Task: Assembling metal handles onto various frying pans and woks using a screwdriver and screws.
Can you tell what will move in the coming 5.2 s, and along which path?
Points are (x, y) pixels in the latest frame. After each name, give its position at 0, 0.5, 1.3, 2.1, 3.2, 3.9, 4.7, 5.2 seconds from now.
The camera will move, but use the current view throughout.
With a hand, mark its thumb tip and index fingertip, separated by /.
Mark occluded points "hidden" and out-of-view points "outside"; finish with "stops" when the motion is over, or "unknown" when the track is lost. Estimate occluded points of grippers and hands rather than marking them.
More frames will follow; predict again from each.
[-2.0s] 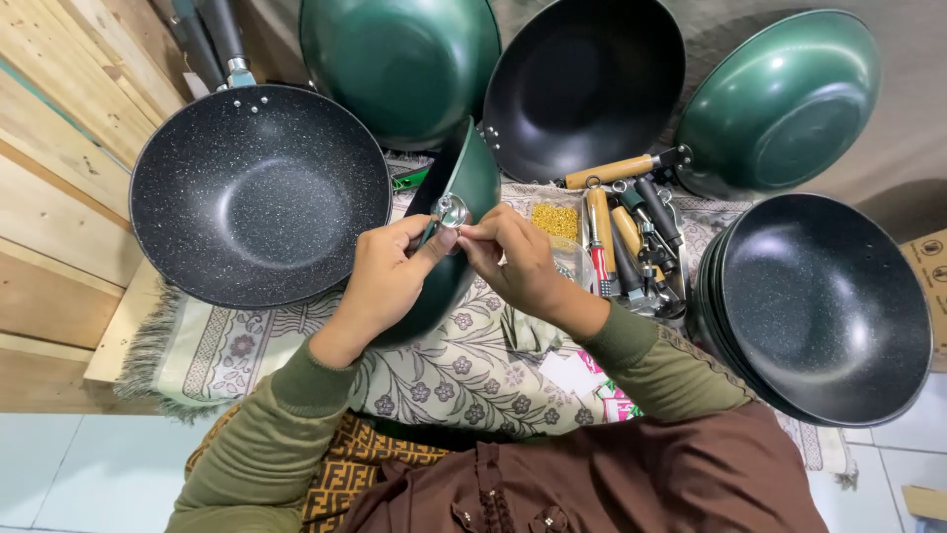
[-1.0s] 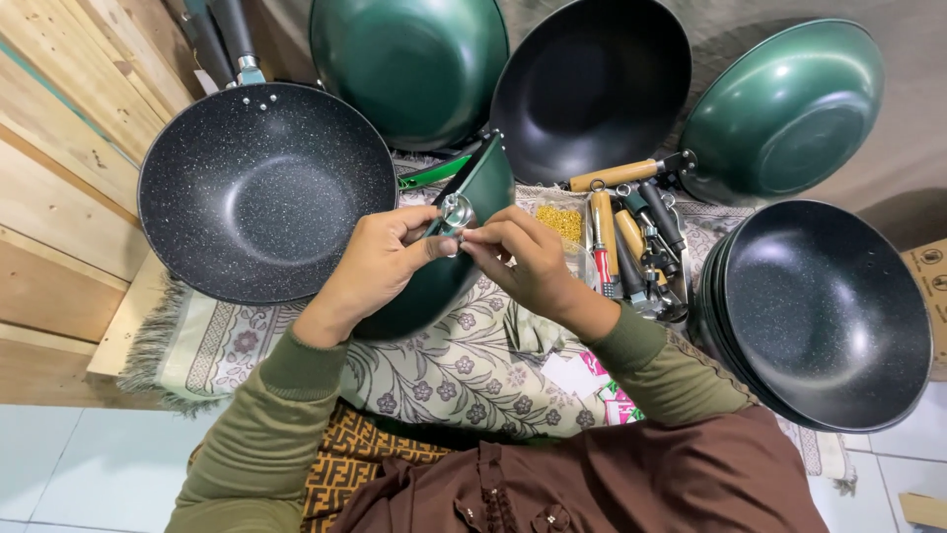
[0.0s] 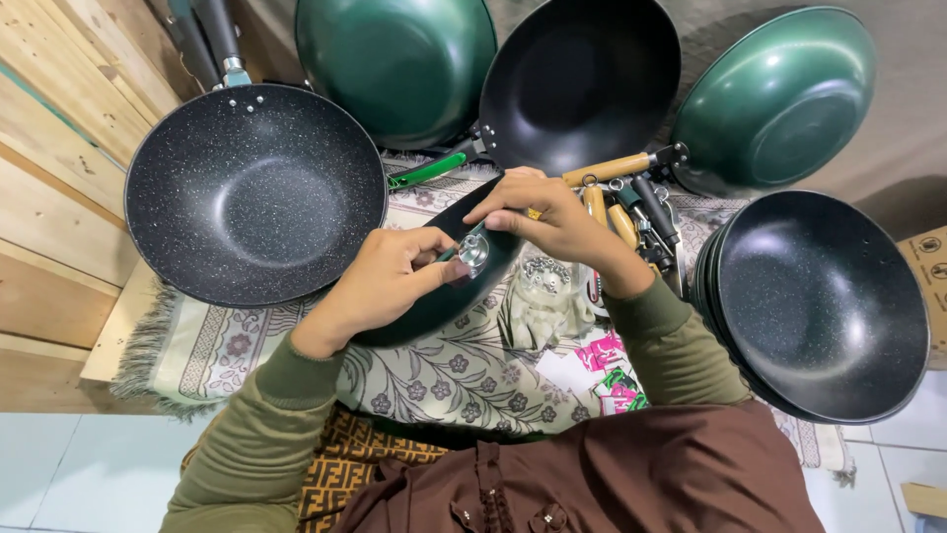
green wok with black interior: (448, 266) (452, 273) (456, 276) (460, 277) (457, 274) (459, 274) (466, 257) (468, 252)
shiny metal handle bracket: (473, 252) (466, 253) (459, 244) (461, 245) (465, 246) (471, 242) (460, 229) (457, 226)
left hand: (460, 264)/(460, 265) (457, 258)/(451, 264) (463, 235)/(438, 251) (460, 239)/(442, 242) (449, 268)/(451, 248) (456, 247)/(448, 238) (451, 233)/(443, 241) (454, 233)/(446, 247)
right hand: (486, 220)/(473, 220) (483, 226)/(485, 224) (479, 220)/(480, 222) (481, 222)/(481, 225) (485, 221)/(484, 224) (491, 217)/(491, 218) (479, 250)/(472, 256) (469, 252)/(470, 244)

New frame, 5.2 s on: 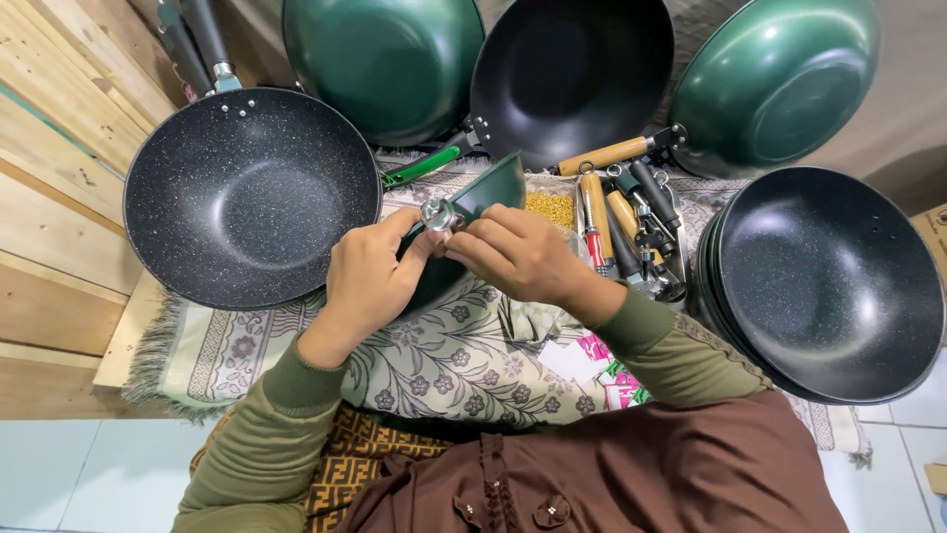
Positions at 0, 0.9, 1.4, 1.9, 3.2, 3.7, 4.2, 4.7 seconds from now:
green wok with black interior: (451, 244) (453, 245) (454, 247) (454, 247) (448, 249) (438, 250) stops
shiny metal handle bracket: (438, 218) (438, 216) (442, 224) (447, 227) (475, 249) stops
left hand: (434, 226)/(429, 240) (433, 222)/(423, 235) (431, 227)/(427, 235) (430, 230)/(425, 237) (448, 258)/(448, 256) stops
right hand: (451, 244)/(452, 236) (552, 237)/(549, 238) (546, 255)/(547, 252) (543, 260)/(546, 254) (474, 232)/(471, 232) (473, 253)/(476, 257) (481, 263)/(489, 265) (475, 254)/(492, 252)

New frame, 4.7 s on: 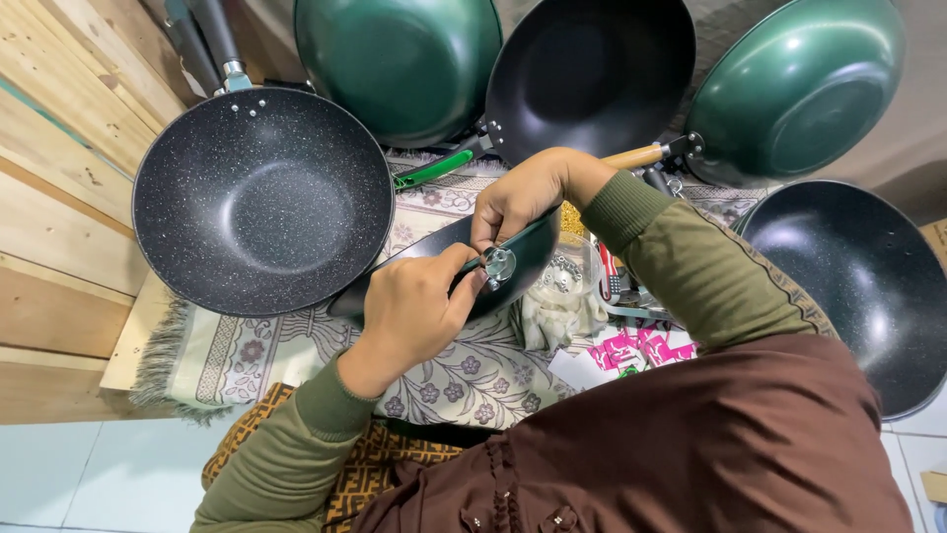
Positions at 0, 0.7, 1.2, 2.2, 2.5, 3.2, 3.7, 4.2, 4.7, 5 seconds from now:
green wok with black interior: (453, 264) (456, 265) (456, 265) (460, 264) (464, 260) (467, 263) (468, 264) (470, 265) (469, 261) (476, 252)
shiny metal handle bracket: (499, 265) (505, 267) (502, 267) (496, 261) (494, 256) (493, 255) (497, 256) (494, 254) (516, 272) (511, 284)
left hand: (472, 274)/(471, 270) (476, 276)/(472, 273) (475, 275)/(473, 271) (470, 269)/(467, 268) (467, 261)/(466, 265) (474, 253)/(465, 263) (477, 256)/(468, 262) (477, 253)/(466, 262) (493, 280)/(494, 275) (495, 290)/(503, 297)
right hand: (492, 263)/(509, 262) (489, 264)/(510, 265) (501, 266)/(504, 271) (490, 238)/(474, 237) (499, 241)/(485, 242) (491, 248)/(494, 252) (489, 252)/(491, 259) (504, 226)/(482, 236) (528, 250)/(491, 229) (516, 254)/(489, 228)

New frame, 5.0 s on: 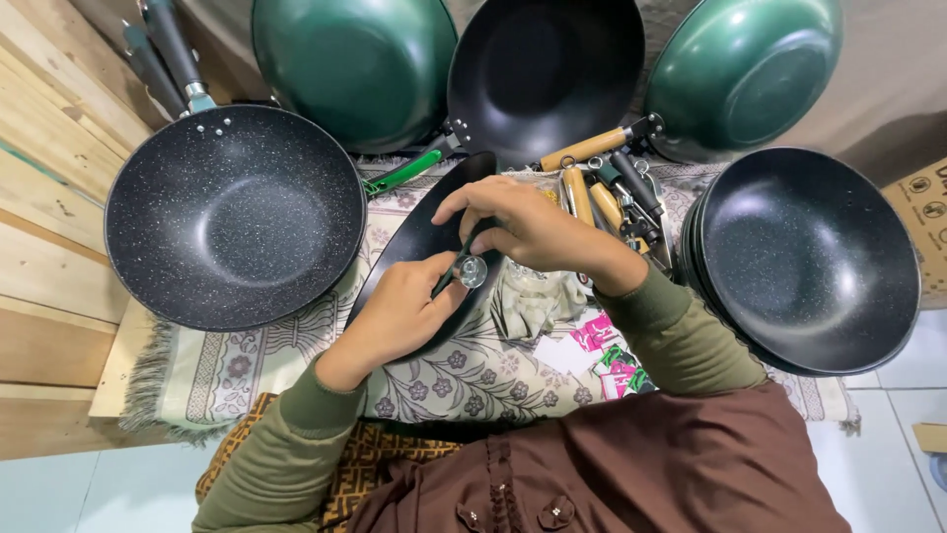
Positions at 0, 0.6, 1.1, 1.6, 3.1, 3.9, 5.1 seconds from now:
green wok with black interior: (432, 244) (413, 240) (415, 233) (414, 231) (415, 220) stops
shiny metal handle bracket: (471, 272) (445, 284) (439, 299) (440, 295) (449, 260) (442, 273) (444, 272)
left hand: (456, 280)/(465, 286) (442, 286)/(456, 260) (441, 300)/(456, 269) (441, 297)/(454, 267) (447, 260)/(459, 236) (444, 268)/(456, 242) (446, 272)/(455, 245)
right hand: (473, 242)/(441, 219) (533, 246)/(526, 234) (529, 262)/(521, 261) (528, 266)/(528, 262) (462, 238)/(461, 245) (455, 244)/(451, 248) (453, 257)/(463, 249)

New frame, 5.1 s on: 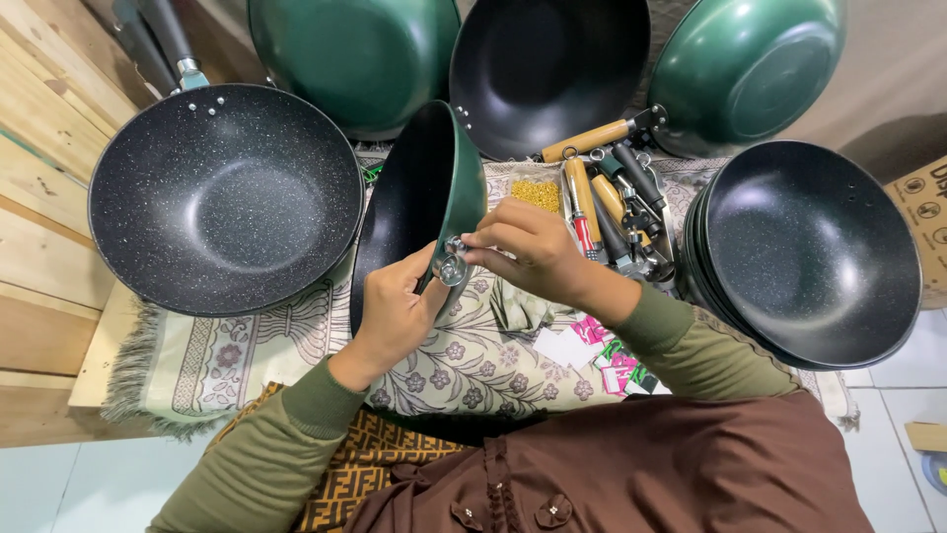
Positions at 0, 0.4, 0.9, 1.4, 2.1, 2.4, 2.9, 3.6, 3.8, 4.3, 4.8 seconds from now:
left hand: (452, 263)/(461, 236) (452, 263)/(464, 237) (452, 265)/(465, 239) (452, 265)/(463, 237) (452, 265)/(464, 238) (458, 266)/(467, 239) (456, 264)/(466, 240) (457, 262)/(463, 231) (456, 263)/(462, 231) (477, 299)/(467, 231) (459, 289)/(457, 224)
right hand: (460, 248)/(470, 240) (474, 248)/(476, 246) (479, 252)/(477, 250) (475, 250)/(473, 249) (476, 238)/(460, 238) (474, 237)/(463, 241) (473, 242)/(460, 244) stops

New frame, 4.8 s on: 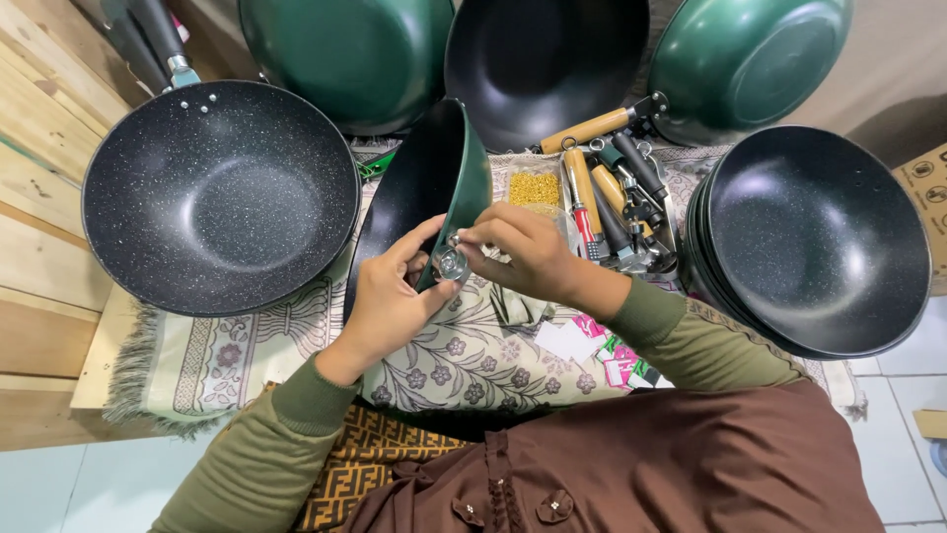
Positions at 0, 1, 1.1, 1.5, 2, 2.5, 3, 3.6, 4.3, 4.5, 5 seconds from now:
shiny metal handle bracket: (450, 262) (453, 262) (451, 261) (454, 261) (453, 258) (451, 257) (471, 248) (487, 188) (472, 181) stops
left hand: (455, 284)/(452, 218) (459, 284)/(457, 217) (456, 283)/(455, 216) (456, 281)/(456, 215) (457, 281)/(451, 217) (454, 281)/(437, 195) (457, 280)/(437, 194) (440, 244)/(436, 264) (427, 235)/(423, 263) stops
right hand: (463, 239)/(465, 233) (462, 239)/(467, 237) (463, 238)/(468, 236) (478, 237)/(461, 238) (470, 237)/(461, 231) (464, 241)/(453, 219) (469, 217)/(451, 219) (496, 167)/(476, 143) (547, 232)/(540, 230) (549, 232)/(549, 231) (536, 233)/(536, 233)

